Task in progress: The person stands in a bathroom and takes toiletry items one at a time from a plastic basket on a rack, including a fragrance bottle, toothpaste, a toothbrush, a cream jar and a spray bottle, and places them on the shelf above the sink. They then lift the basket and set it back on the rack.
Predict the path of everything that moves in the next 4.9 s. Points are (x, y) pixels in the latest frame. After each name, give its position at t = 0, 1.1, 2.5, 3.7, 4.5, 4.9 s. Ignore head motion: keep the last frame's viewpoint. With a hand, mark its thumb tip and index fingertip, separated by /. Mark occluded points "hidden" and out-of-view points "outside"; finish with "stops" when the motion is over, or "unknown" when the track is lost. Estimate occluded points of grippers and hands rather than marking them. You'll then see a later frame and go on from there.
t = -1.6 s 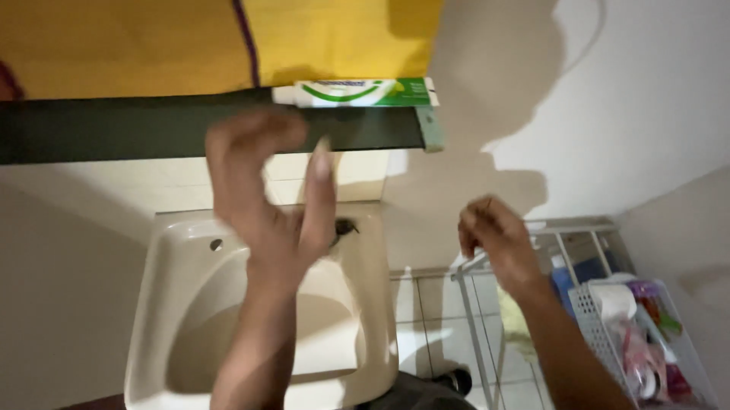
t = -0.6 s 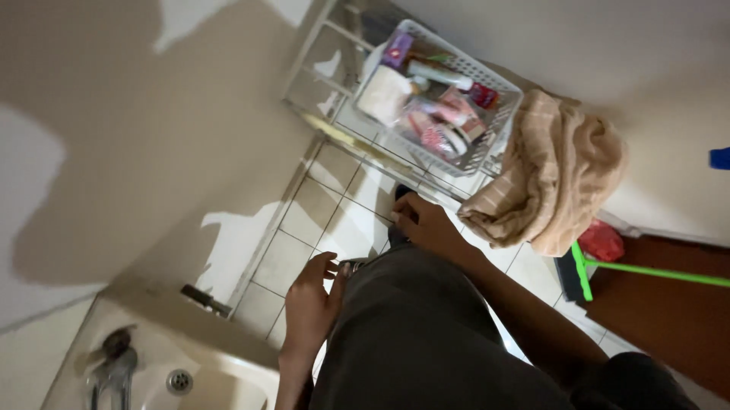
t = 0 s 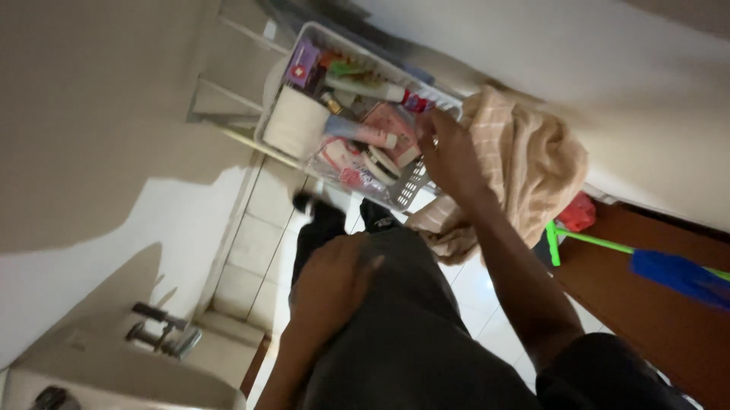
toothbrush in red and orange packaging: (388, 87) (388, 87) (388, 87) (388, 87) (375, 79) (381, 84)
small salmon pink box: (394, 128) (387, 133) (410, 135) (407, 163) stops
white and pale green tube: (365, 87) (365, 87) (365, 87) (368, 124) hidden hidden
left hand: (377, 262)/(365, 238) (381, 146)/(384, 102) (376, 175)/(358, 136) (377, 179)/(337, 132) (375, 180)/(349, 134) (371, 182)/(346, 139)
right hand: (425, 132)/(425, 123) (401, 165)/(387, 134) (418, 155)/(420, 117) (382, 135)/(371, 112) (364, 126)/(365, 119) (372, 121)/(381, 115)

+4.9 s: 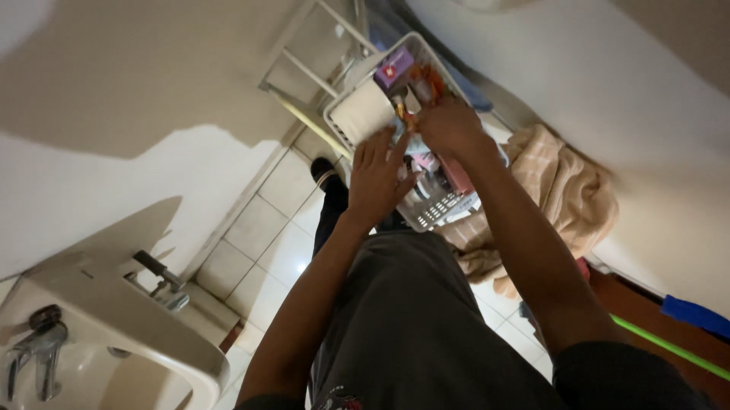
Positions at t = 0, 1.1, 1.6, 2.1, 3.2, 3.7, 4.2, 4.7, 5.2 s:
toothbrush in red and orange packaging: (439, 97) (401, 78) (330, 142) (148, 276) outside outside outside outside outside
left hand: (416, 178)/(407, 131) (389, 196)/(385, 170) (355, 276)/(349, 258) (196, 402)/(195, 369) outside outside outside outside outside
right hand: (425, 127)/(433, 124) (433, 152)/(417, 85) (318, 208)/(307, 198) (145, 353)/(124, 336) outside outside outside (176, 319)/(188, 307) (182, 359)/(189, 332)

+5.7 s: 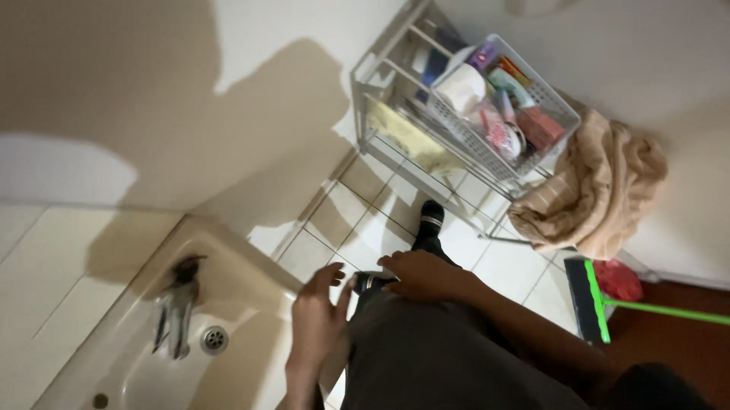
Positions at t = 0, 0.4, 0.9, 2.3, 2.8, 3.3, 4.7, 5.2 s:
blue and pink gradient tube: (506, 112) (506, 112) (506, 112) (511, 96) (502, 92) (428, 270) outside outside
left hand: (353, 280)/(340, 267) (403, 208)/(387, 197) (532, 142)/(516, 126) (516, 119)/(507, 100) (507, 131)/(491, 123) (460, 281)/(451, 277) outside outside
right hand: (386, 289)/(382, 262) (442, 227)/(433, 204) (554, 112)/(554, 98) (516, 89)/(513, 76) (518, 82)/(497, 72) (459, 287)/(429, 271) outside outside

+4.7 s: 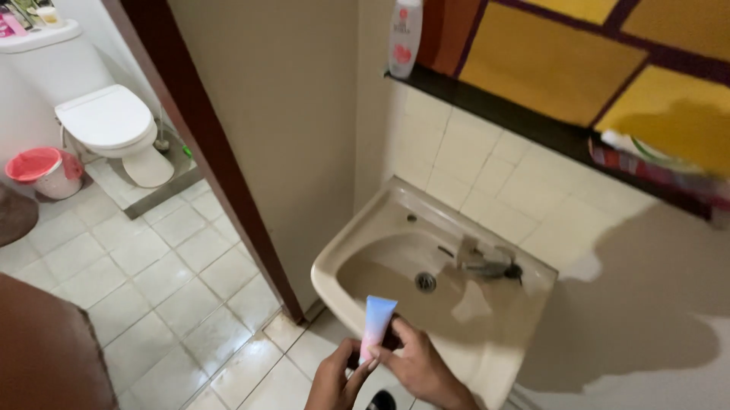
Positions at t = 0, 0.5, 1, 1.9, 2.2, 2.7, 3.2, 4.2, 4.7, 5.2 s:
blue and pink gradient tube: (375, 327) (404, 265) (466, 116) (447, 54) (449, 56) (450, 57) (440, 62) hidden hidden hidden
left hand: (375, 362)/(367, 354) (397, 294)/(389, 284) (394, 161)/(398, 141) (400, 64)/(408, 33) (402, 67)/(411, 35) (358, 62)/(362, 39) (349, 192)/(365, 195) outside outside outside
right hand: (372, 348)/(374, 331) (397, 280)/(399, 265) (434, 123)/(450, 108) (418, 65)/(431, 54) (417, 66)/(431, 56) (418, 63)/(435, 45) (432, 169)/(474, 156) outside outside outside

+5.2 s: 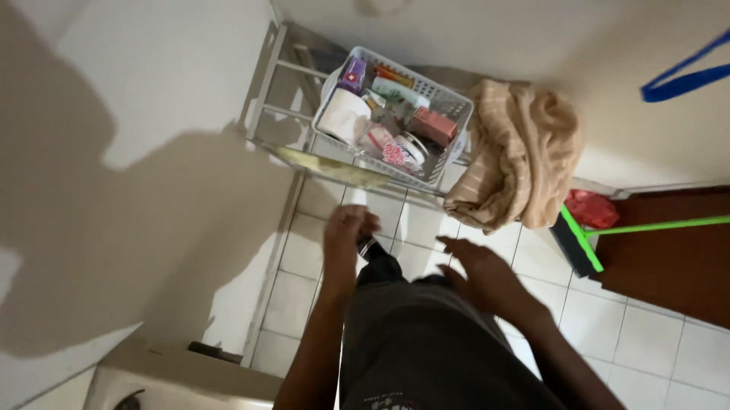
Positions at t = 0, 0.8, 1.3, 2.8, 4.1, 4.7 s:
frosted spray bottle with gold collar: (387, 116) (387, 116) (378, 111) (304, 156) outside outside
left hand: (359, 210)/(367, 212) (343, 154)/(348, 158) (374, 163)/(371, 165) (285, 144)/(276, 131) outside outside
right hand: (441, 269)/(440, 239) (406, 93)/(402, 75) (378, 121)/(386, 107) (320, 169)/(287, 150) outside outside

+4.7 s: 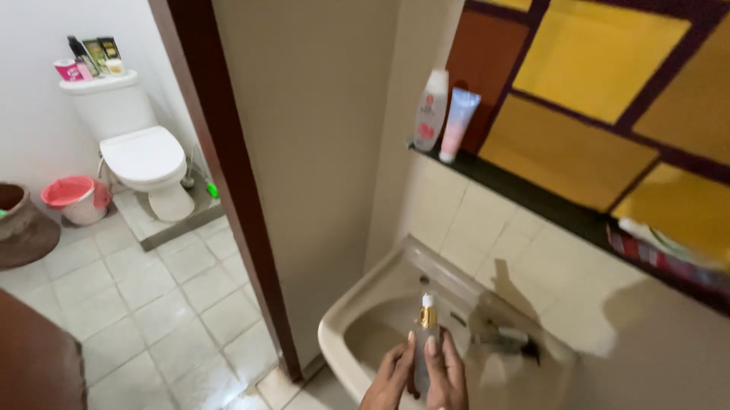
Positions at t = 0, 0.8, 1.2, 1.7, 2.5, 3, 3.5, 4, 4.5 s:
frosted spray bottle with gold collar: (425, 344) (498, 189) (484, 135) (470, 131) (465, 131) (459, 130) (459, 130) (459, 130) hidden
left hand: (421, 380)/(414, 339) (462, 257)/(462, 191) (448, 225)/(453, 167) (434, 229)/(448, 177) (429, 228)/(444, 181) (398, 235)/(411, 211) (411, 280)/(417, 278) (430, 363)/(433, 364) outside
right hand: (432, 342)/(419, 325) (487, 207)/(509, 191) (480, 153)/(495, 136) (468, 152)/(480, 132) (465, 155)/(477, 134) (467, 178)/(500, 156) (457, 268)/(471, 264) outside outside

